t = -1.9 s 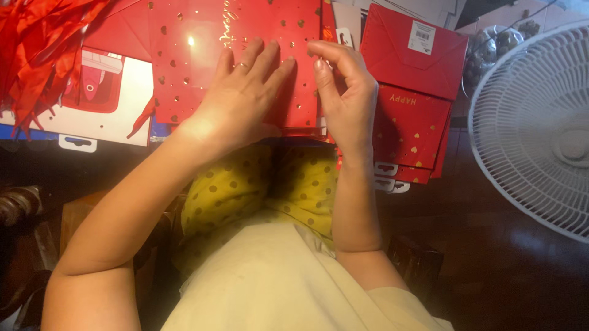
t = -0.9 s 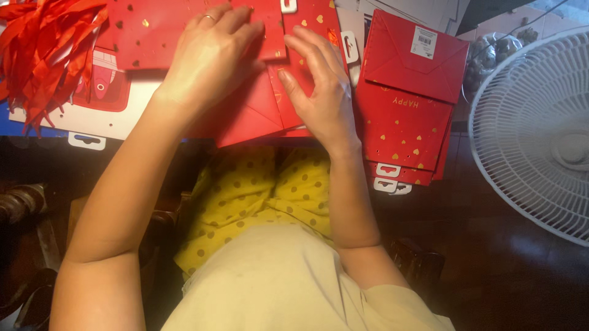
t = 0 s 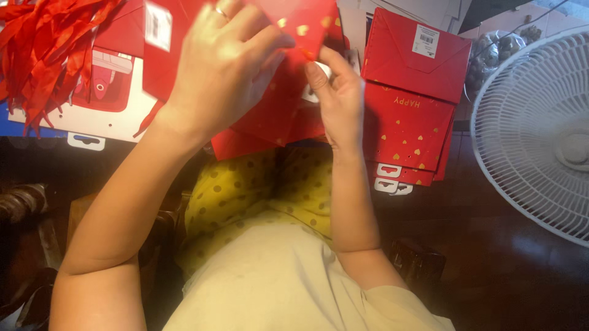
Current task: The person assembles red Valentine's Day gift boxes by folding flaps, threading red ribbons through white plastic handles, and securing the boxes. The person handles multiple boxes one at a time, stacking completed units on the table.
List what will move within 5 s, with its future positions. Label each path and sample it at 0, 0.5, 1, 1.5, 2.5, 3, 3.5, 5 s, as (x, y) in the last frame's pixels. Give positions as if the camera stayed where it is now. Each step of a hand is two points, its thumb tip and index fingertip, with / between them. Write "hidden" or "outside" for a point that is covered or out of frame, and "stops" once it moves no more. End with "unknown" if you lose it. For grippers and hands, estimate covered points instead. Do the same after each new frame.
red Valentine's gift bag with gold hearts: (248, 55) (212, 63) (216, 54) (209, 63) (218, 59) (221, 56) (217, 60) (230, 49)
red satin ribbon: (306, 55) (282, 61) (285, 73) (271, 85) (270, 117) (271, 100) (267, 123) (240, 97)
left hand: (271, 58)/(273, 50) (278, 72)/(268, 63) (282, 87)/(275, 85) (273, 58)/(277, 47) (261, 116)/(258, 99) (268, 85)/(266, 81) (269, 99)/(272, 90) (268, 64)/(261, 65)
right hand: (314, 64)/(313, 48) (296, 72)/(299, 46) (289, 71)/(292, 46) (289, 73)/(305, 36) (297, 69)/(296, 53) (283, 80)/(291, 54) (294, 74)/(296, 54) (282, 76)/(285, 70)

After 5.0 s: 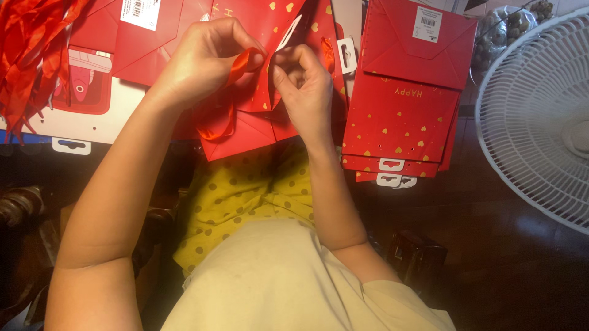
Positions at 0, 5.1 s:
red Valentine's gift bag with gold hearts: (216, 41) (216, 54)
left hand: (258, 56)/(251, 57) (199, 22)/(200, 17)
right hand: (274, 68)/(278, 60) outside

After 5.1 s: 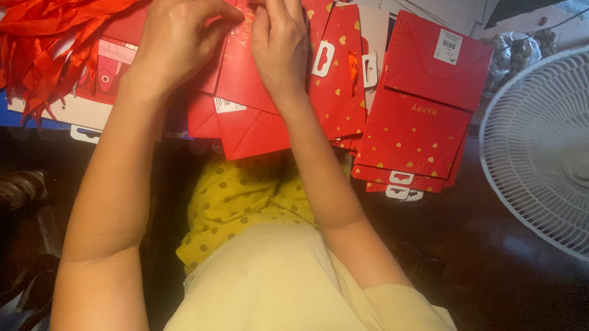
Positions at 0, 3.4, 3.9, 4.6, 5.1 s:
red Valentine's gift bag with gold hearts: (241, 55) (242, 46) (228, 40) (270, 20) (246, 48)
left hand: (228, 23)/(230, 18) (265, 46)/(250, 1) (294, 91)/(274, 14) (256, 54)/(258, 64) (146, 19)/(147, 11)

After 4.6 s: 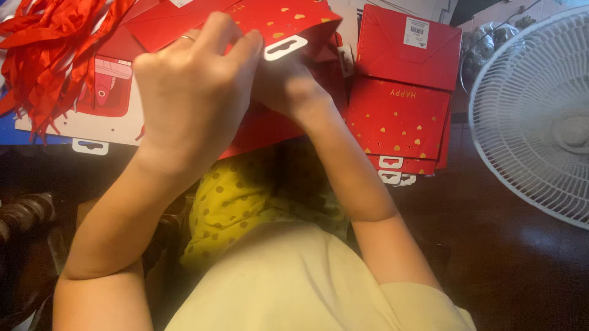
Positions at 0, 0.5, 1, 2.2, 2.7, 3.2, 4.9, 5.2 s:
red Valentine's gift bag with gold hearts: (244, 23) (226, 52) (236, 57) (206, 47) (222, 64) (230, 55) (272, 90) (265, 86)
left hand: (230, 50)/(233, 59) (127, 26)/(128, 18) (131, 16)/outside (354, 59)/(374, 18) (259, 32)/(257, 1) unknown
right hand: (251, 55)/(233, 45) (216, 27)/(201, 18) (197, 11)/outside outside (342, 9)/outside (273, 30)/outside (320, 54)/(315, 34) (303, 65)/(300, 36)

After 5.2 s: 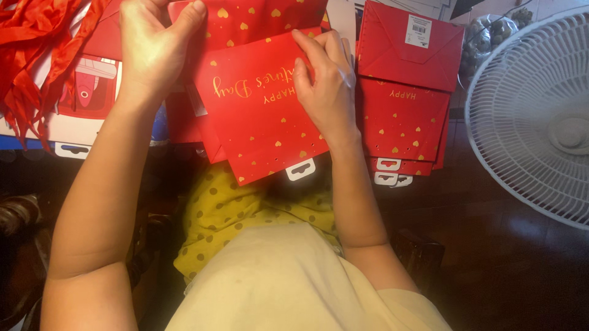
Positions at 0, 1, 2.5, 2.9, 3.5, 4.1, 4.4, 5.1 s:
red Valentine's gift bag with gold hearts: (260, 85) (264, 88) (258, 86) (259, 85) (258, 92) (251, 93) (252, 93) (250, 116)
left hand: (202, 4)/outside (200, 3)/(193, 6) (203, 15)/outside (202, 17)/outside outside/(195, 4) (221, 89)/(226, 86) (221, 93)/(229, 94) (230, 98)/(225, 36)
right hand: (299, 62)/(296, 32) (259, 155)/(265, 152) (322, 32)/(325, 25) (323, 32)/(323, 29) (336, 24)/outside (285, 76)/(285, 65) (286, 84)/(304, 42) (302, 98)/(324, 49)

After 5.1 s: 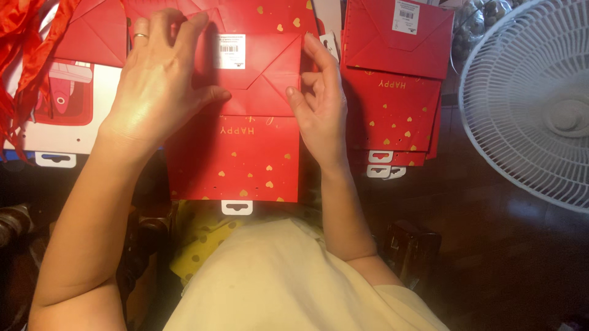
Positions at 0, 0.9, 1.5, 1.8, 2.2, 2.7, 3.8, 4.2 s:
red Valentine's gift bag with gold hearts: (235, 115) (374, 87) (378, 95) (383, 89) stops
red Valentine's gift bag with gold hearts: hidden (232, 71) (232, 71) (234, 67) (206, 54) (206, 62) (209, 66) (215, 74)
left hand: (215, 97)/(204, 33) (346, 56)/(376, 3) (309, 147)/(327, 106) (282, 136)/(284, 67) (238, 106)/(240, 80) (210, 87)/(186, 68) (210, 93)/(189, 70) (209, 91)/(188, 71)
right hand: (290, 93)/(309, 41) (427, 74)/(452, 48) (405, 88)/(406, 70) (344, 89)/(344, 67) (280, 85)/(272, 63) (215, 60)/(219, 52) (215, 69)/(223, 67) (243, 157)/(243, 160)

